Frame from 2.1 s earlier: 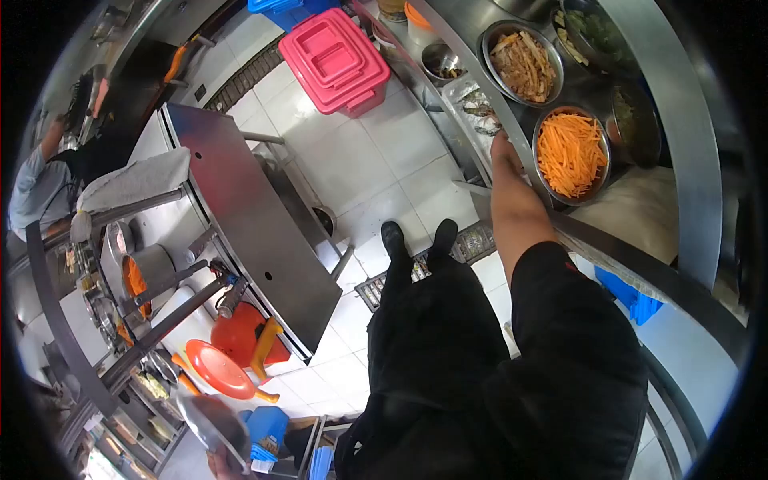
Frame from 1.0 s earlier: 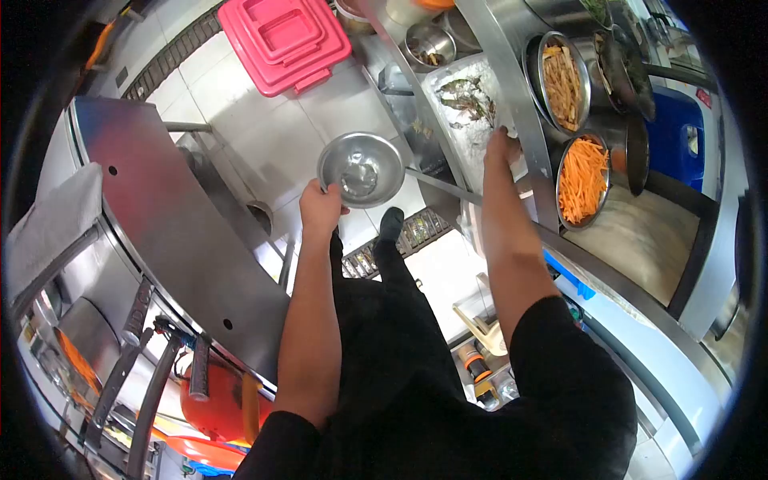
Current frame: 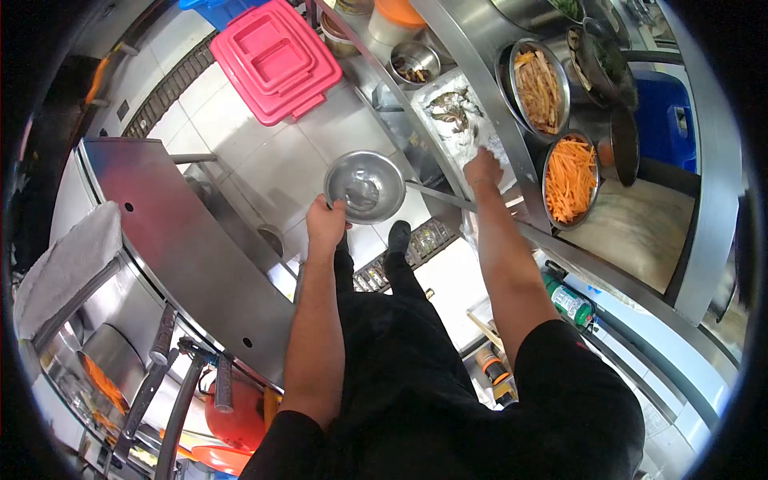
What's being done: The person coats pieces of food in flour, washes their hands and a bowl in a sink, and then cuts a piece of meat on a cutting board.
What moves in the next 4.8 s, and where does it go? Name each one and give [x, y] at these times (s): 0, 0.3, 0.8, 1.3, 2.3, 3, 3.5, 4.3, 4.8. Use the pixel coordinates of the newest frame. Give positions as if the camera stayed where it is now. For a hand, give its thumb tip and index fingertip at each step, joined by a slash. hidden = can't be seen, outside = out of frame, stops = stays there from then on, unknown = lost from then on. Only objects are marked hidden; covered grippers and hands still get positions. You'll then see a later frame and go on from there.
shallow steel bowl: [365, 187] [363, 191] [369, 195] [376, 190] [376, 163] [373, 173] [372, 179] [363, 183] [379, 179]
flour-coated fish: [469, 140] [471, 145] [472, 144] [464, 147] [373, 164] [369, 174] [369, 180] [360, 186] [374, 180]
flour-coated fish: [451, 118] [451, 118] [451, 118] [451, 118] [472, 116] [466, 134] [472, 145] [476, 152] [487, 152]
left hand: [339, 199]/[338, 205] [338, 203]/[336, 210] [343, 206]/[343, 209] [350, 202]/[348, 205] [354, 179]/[352, 180] [351, 189]/[350, 189] [351, 195]/[352, 195] [343, 201]/[344, 198] [360, 195]/[360, 195]
right hand: [476, 156]/[486, 146] [471, 161]/[481, 157] [474, 161]/[483, 156] [466, 161]/[477, 157] [461, 125]/[482, 124] [459, 151]/[473, 135] [471, 164]/[465, 157] [474, 156]/[490, 150] [482, 151]/[493, 154]

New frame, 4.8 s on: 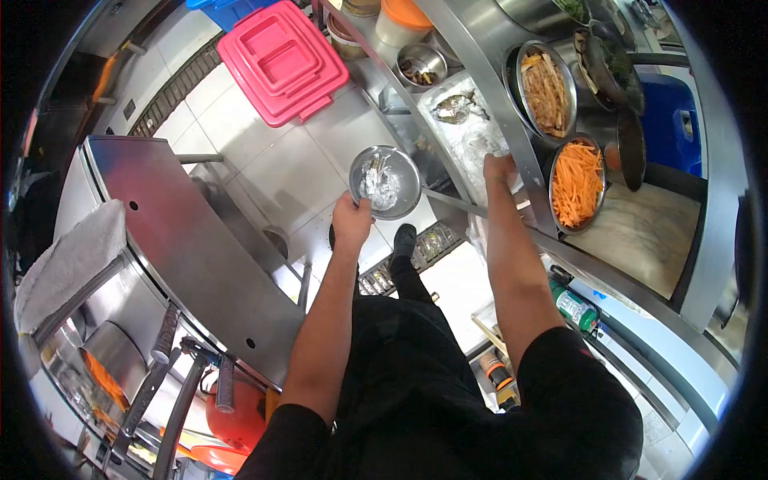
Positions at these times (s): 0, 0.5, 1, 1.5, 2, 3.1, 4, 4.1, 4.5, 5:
shallow steel bowl: [385, 182] [404, 163] [378, 183] [377, 186] [373, 190] [368, 192] [402, 175] [411, 174] [432, 203] [433, 330]
flour-coated fish: [380, 182] [390, 170] [367, 186] [365, 187] [363, 191] [359, 194] [391, 176] [401, 175] hidden hidden
flour-coated fish: [493, 156] [398, 161] [374, 180] [372, 182] [370, 187] [364, 190] [397, 172] [407, 169] hidden hidden
flour-coated fish: [457, 108] [457, 108] [456, 107] [475, 117] [470, 122] [466, 111] [484, 133] [484, 138] [423, 206] [427, 337]
left hand: [366, 197]/[366, 198] [383, 182]/[381, 181] [358, 199]/[359, 195] [356, 201]/[358, 199] [354, 207]/[356, 204] [350, 208]/[352, 206] [381, 190]/[382, 187] [390, 188]/[391, 185] [410, 223]/[408, 221] [408, 350]/[404, 339]
right hand: [489, 154]/[500, 158] [423, 166]/[436, 152] [451, 108]/[476, 97] [470, 119]/[480, 111] [458, 131]/[483, 120] [459, 122]/[475, 109] [477, 131]/[491, 130] [485, 133]/[496, 132] [441, 222]/[448, 186] [477, 370]/[469, 361]

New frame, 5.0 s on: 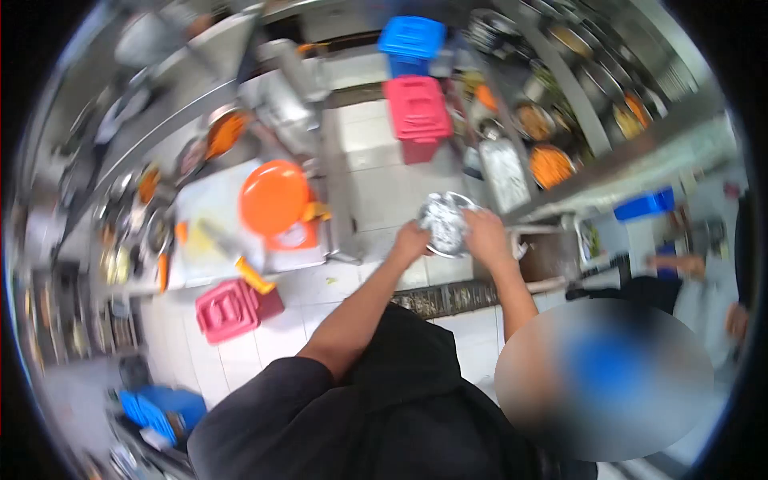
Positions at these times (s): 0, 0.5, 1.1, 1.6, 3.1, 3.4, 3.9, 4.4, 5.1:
shallow steel bowl: [449, 224] [379, 235] [172, 184] hidden hidden hidden hidden hidden hidden
flour-coated fish: [444, 221] [384, 228] [173, 179] hidden hidden hidden hidden hidden hidden
steel scrap pot: [150, 190] [150, 190] [150, 190] [150, 190] [150, 191] [150, 188] [127, 202] [275, 264] [521, 266]
carrot peels and vegetable scraps: [149, 184] [149, 184] [149, 184] [149, 184] [149, 185] [148, 185] [119, 199] [257, 246] [528, 261]
left hand: [428, 230]/[427, 230] [342, 254]/[347, 248] [168, 206]/[173, 204] [166, 136]/[170, 135] [152, 202]/[148, 202] [150, 193]/[145, 192] [122, 225]/[119, 226] [234, 305]/[227, 296] [505, 277]/[506, 259]
right hand: [471, 231]/[467, 211] [519, 297]/[524, 287] [489, 307]/[504, 298] [460, 357]/[461, 354] [421, 319]/[435, 315] [442, 339]/[457, 332] [420, 329]/[434, 326] [454, 349]/[457, 349] [535, 308]/[532, 307]

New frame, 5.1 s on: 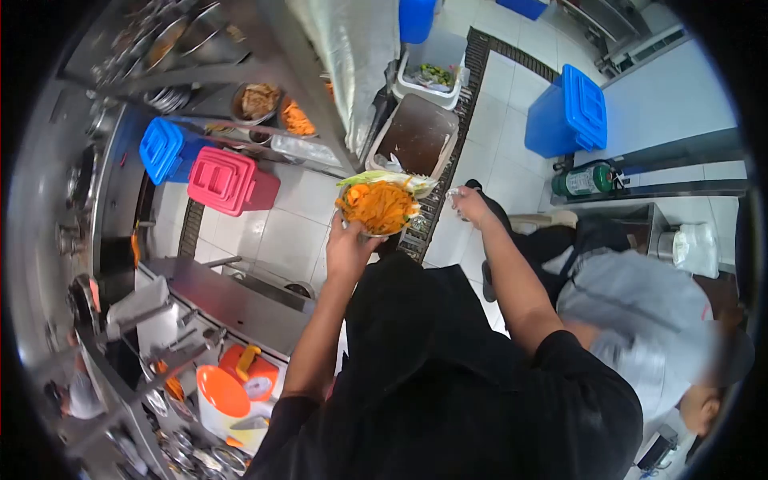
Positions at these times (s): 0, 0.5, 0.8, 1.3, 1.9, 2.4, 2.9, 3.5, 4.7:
steel scrap pot: [379, 216] [413, 168] [411, 157] [407, 157] [412, 155] [410, 148] [406, 141] [406, 137] [431, 100]
carrot peels and vegetable scraps: [379, 204] [418, 149] [426, 144] hidden hidden hidden hidden hidden hidden
brown swing lid of trash bin: [416, 134] [416, 134] [416, 134] [419, 128] [418, 130] [424, 122] [428, 114] [431, 106] hidden
left hand: [379, 240]/[362, 229] [420, 163]/[396, 153] [429, 148]/[405, 140] [425, 149]/[400, 141] [421, 143]/[397, 140] [420, 124]/[401, 126] [382, 156]/[367, 152] [421, 169]/[408, 157] [409, 168]/[399, 167]
right hand: [450, 197]/[448, 197] [445, 153]/[444, 155] [440, 156]/[438, 155] [416, 152]/[409, 136] [414, 153]/[405, 151] [427, 136]/[426, 140] [429, 123]/[426, 131] [436, 118]/[427, 120] [459, 84]/[454, 89]

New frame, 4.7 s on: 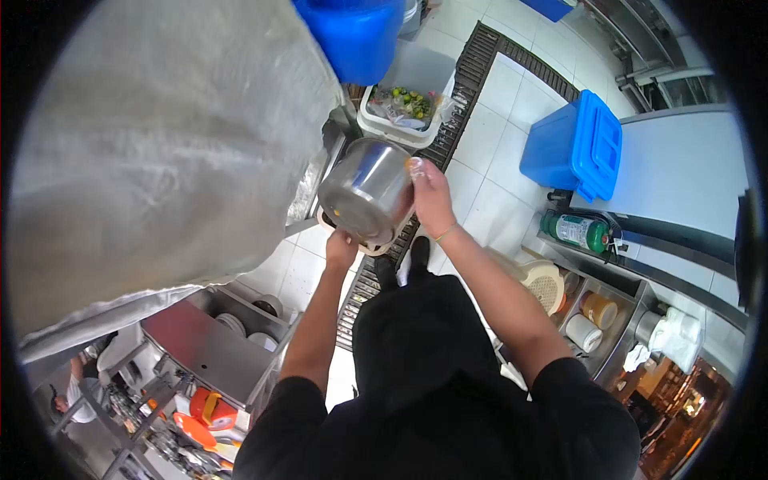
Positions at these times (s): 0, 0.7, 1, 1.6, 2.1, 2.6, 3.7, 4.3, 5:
steel scrap pot: [368, 191] [523, 33] outside outside hidden hidden [622, 6] hidden hidden
left hand: [358, 235]/[349, 228] [472, 55]/[471, 76] outside/[484, 9] outside unknown
right hand: [412, 166]/[404, 171] [533, 78]/[531, 68] outside [651, 65]/[650, 68] [654, 24]/[654, 25] [662, 35]/[662, 37] [626, 26]/[625, 26] stops

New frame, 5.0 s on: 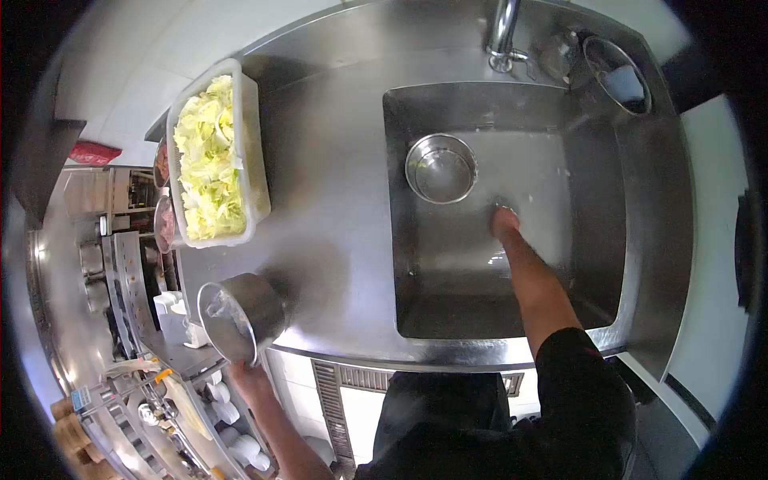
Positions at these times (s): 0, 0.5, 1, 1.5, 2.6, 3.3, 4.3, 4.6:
steel pot holding plastic wrap: [240, 317] [284, 166] [336, 85] stops
chrome faucet handle: [518, 56] [518, 56] [518, 56] [521, 59] [522, 62] [532, 68] [546, 45] [546, 45]
left hand: [237, 357]/[235, 356] [271, 239]/[260, 215] [314, 115]/[311, 117] [455, 127]/[451, 123] [457, 117]/[463, 122] [546, 95]/[521, 78] [477, 265]/[476, 267] [393, 319]/[387, 339]
right hand: [493, 220]/[495, 215] [493, 214]/[494, 206] [508, 198]/[505, 196] [521, 105]/[537, 71] [509, 112]/[504, 121] [495, 223]/[496, 213] [485, 217]/[491, 206] [481, 169]/[483, 167]

